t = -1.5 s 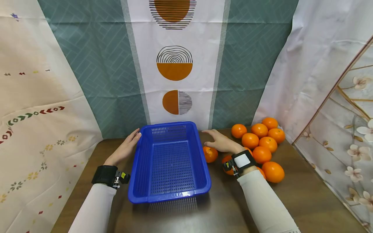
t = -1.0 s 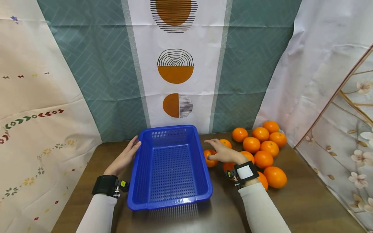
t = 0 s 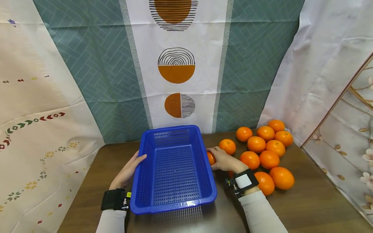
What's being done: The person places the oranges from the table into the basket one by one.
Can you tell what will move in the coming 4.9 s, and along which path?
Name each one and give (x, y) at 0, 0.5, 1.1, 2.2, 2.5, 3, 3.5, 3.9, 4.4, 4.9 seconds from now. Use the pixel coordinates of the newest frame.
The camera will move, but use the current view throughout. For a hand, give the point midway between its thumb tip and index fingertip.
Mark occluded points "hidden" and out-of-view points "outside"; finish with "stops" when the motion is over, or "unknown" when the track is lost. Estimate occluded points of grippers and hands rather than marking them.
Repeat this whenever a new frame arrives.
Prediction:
orange: (210, 158) (210, 158) (210, 156) (213, 144) (211, 142) (186, 130) (167, 128) (162, 133) (160, 139) (159, 145)
right hand: (205, 159) (205, 158) (206, 157) (209, 143) (205, 140) (180, 129) (162, 128) (156, 132) (155, 138) (153, 144)

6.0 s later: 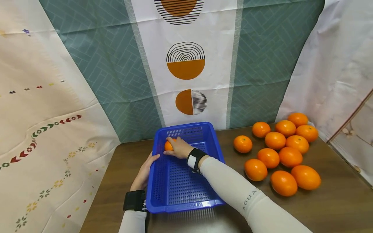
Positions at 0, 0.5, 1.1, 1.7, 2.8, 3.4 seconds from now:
right hand: (163, 146) (164, 141) (169, 127) (186, 114) (222, 119) (228, 124)

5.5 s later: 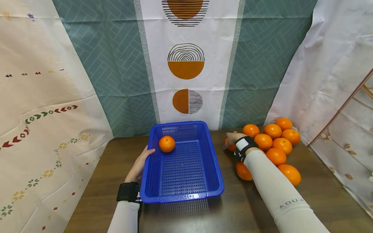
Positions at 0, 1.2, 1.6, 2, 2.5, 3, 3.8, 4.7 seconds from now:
orange: hidden hidden hidden hidden (227, 131) (215, 123) (191, 129) (184, 139)

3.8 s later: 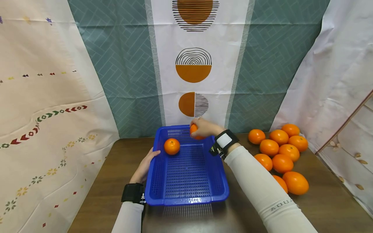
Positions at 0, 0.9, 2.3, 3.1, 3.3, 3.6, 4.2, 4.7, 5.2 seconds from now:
orange: (197, 132) (189, 142) (188, 145) stops
right hand: (189, 133) (181, 143) (180, 145) (182, 145) (182, 145) (182, 143) (184, 132) (193, 124) (214, 118)

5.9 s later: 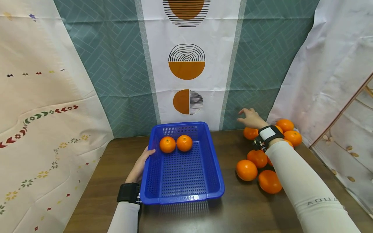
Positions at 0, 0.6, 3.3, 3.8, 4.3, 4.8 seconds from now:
orange: (251, 133) (251, 133) hidden hidden (241, 124) (234, 121)
right hand: (237, 117) (245, 121) unknown

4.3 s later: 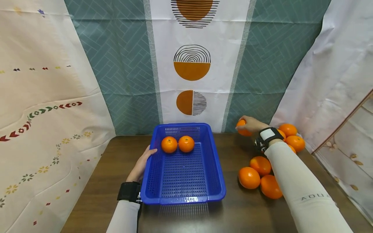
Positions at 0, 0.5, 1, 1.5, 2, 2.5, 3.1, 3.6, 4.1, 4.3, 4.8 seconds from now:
orange: (244, 127) (237, 124) (230, 121) (221, 120) (204, 124) (189, 130) (183, 138) (176, 142) (170, 149) (171, 153) (171, 158)
right hand: (235, 124) (231, 122) (222, 119) (214, 119) (197, 123) (182, 130) (175, 137) (168, 141) (163, 149) (164, 153) (165, 160)

